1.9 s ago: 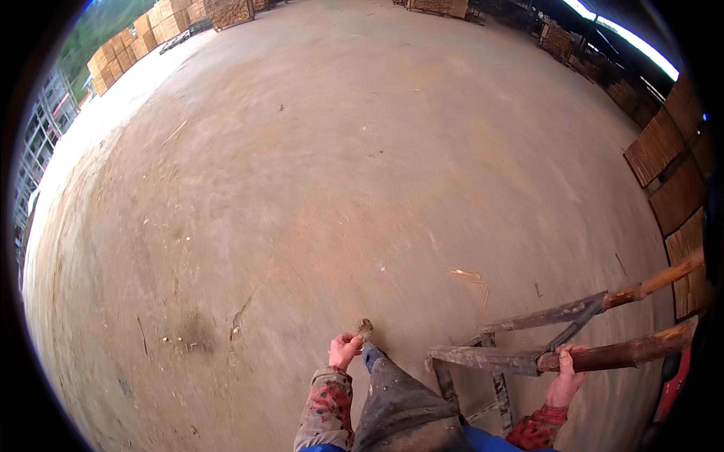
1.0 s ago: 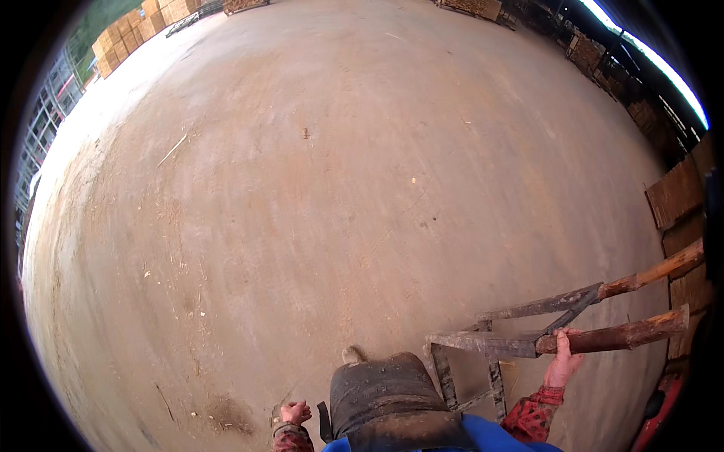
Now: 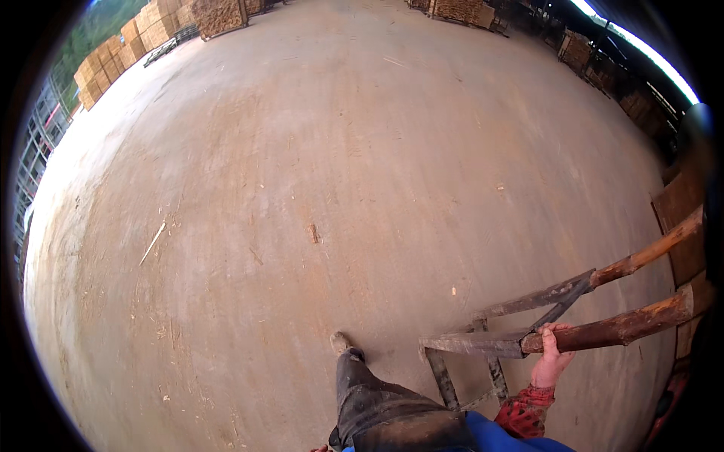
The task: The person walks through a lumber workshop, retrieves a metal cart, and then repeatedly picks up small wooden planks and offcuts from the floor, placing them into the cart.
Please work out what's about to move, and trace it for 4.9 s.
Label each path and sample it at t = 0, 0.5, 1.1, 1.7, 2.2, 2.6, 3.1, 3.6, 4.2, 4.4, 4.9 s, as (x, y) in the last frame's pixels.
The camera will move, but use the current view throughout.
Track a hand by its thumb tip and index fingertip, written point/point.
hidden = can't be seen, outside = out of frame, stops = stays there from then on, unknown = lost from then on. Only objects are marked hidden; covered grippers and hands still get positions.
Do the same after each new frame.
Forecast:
metal rack cart with wooden poles: (508, 345) (428, 162) (373, 58) (340, 32) (332, 15) (322, 11) (307, 2) (297, 0) outside stops
left hand: (324, 447)/(324, 450) (272, 235)/(272, 241) (268, 191)/(269, 200) (279, 77)/(279, 81) (271, 80)/(271, 81) (267, 73)/(267, 74) (281, 32)/(281, 35) (256, 47)/(255, 48) (273, 18)/(273, 20) (275, 19)/(274, 20) (262, 26)/(262, 27)
right hand: (549, 332)/(559, 327) (455, 147)/(469, 145) (387, 48)/(396, 46) (351, 22)/(357, 21) (338, 12)/(344, 10) (328, 7)/(332, 6) outside outside outside stops

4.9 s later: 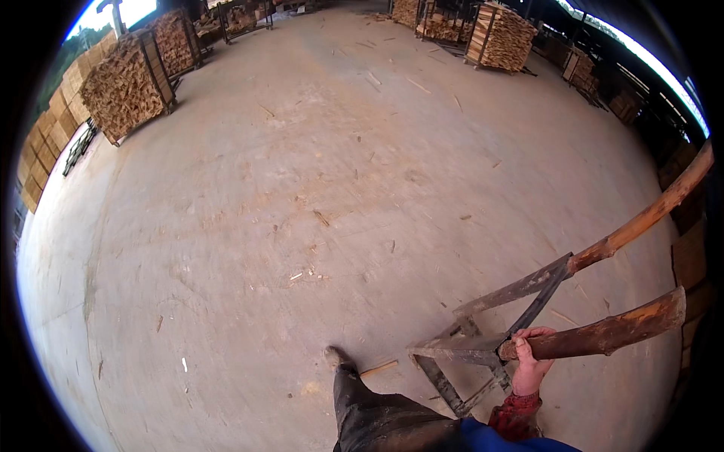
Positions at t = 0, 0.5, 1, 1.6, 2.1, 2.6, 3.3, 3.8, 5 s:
metal rack cart with wooden poles: (486, 353) (360, 169) (303, 86) (281, 48) (282, 35) (279, 26) (281, 16) (281, 12) (280, 5)
left hand: outside (250, 237)/(252, 242) (229, 216)/(230, 223) (223, 124)/(223, 128) (238, 94)/(237, 98) (228, 94)/(227, 94) (255, 49)/(255, 51) (240, 57)/(240, 57) (249, 40)/(249, 40)
right hand: (520, 341)/(536, 334) (384, 152)/(401, 148) (313, 78)/(323, 75) (290, 41)/(296, 38) (288, 29)/(293, 27) (286, 18)/(288, 17) (285, 12)/(288, 10) (285, 8)/(287, 6) (282, 2)/(284, 1)

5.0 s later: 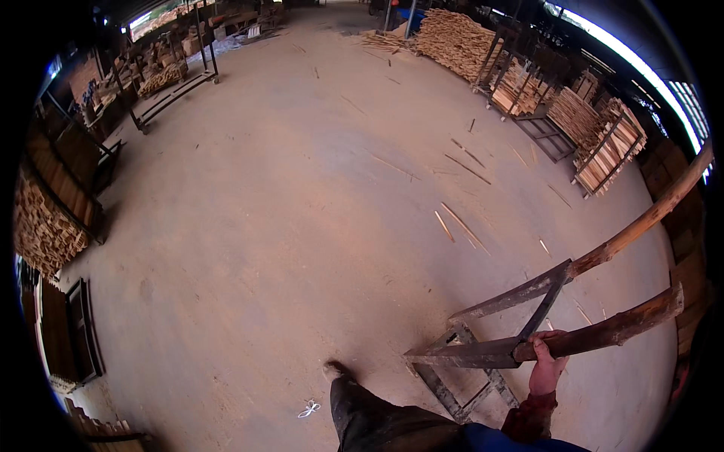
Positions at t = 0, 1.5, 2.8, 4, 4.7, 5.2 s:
metal rack cart with wooden poles: (501, 354) (249, 62) (251, 28) (269, 12) (276, 6) (278, 4)
left hand: outside (197, 141)/(196, 144) (220, 64)/(219, 66) (249, 37)/(248, 38) (247, 40)/(246, 42) (263, 25)/(262, 26)
right hand: (537, 342)/(551, 334) (257, 53)/(264, 49) (255, 25)/(259, 22) (270, 10)/(273, 9) (277, 4)/(280, 4) (279, 2)/(282, 2)

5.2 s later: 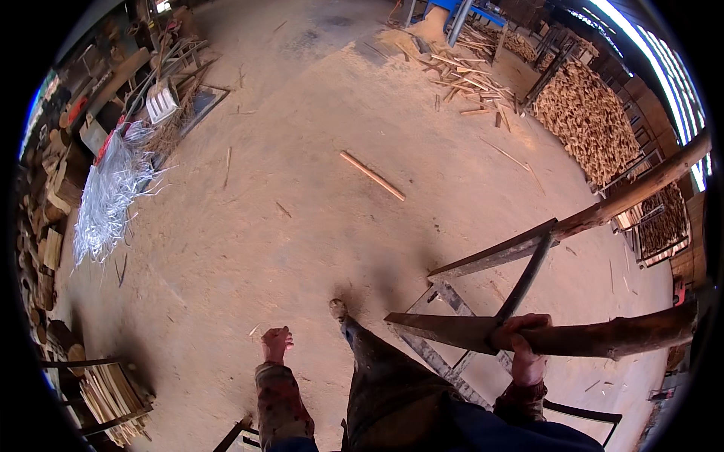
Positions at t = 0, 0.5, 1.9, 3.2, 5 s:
metal rack cart with wooden poles: (477, 334) (305, 138) (241, 0) outside outside
left hand: (285, 333)/(285, 337) (235, 305)/(238, 312) (179, 119)/(178, 122) (213, 39)/(212, 40) outside
right hand: (513, 337)/(525, 321) (323, 134)/(347, 121) outside outside outside

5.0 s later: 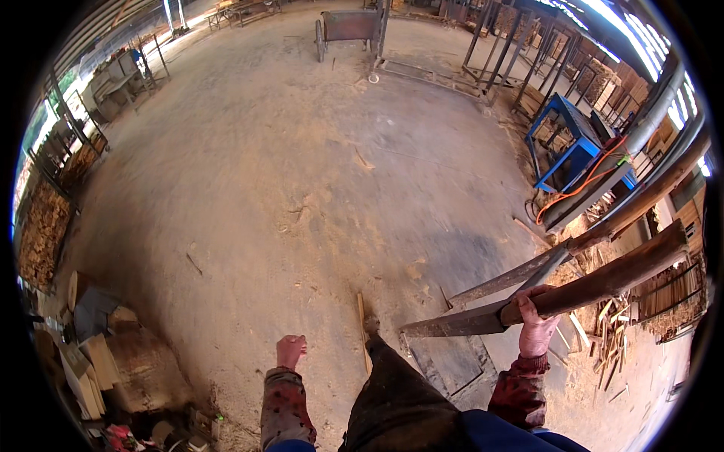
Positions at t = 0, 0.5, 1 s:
metal rack cart with wooden poles: (488, 319) (427, 124) (389, 67)
left hand: (303, 339)/(306, 347) (307, 349)/(305, 357) (267, 178)/(265, 182)
right hand: (524, 297)/(530, 296) (447, 106)/(455, 106) (407, 51)/(414, 52)

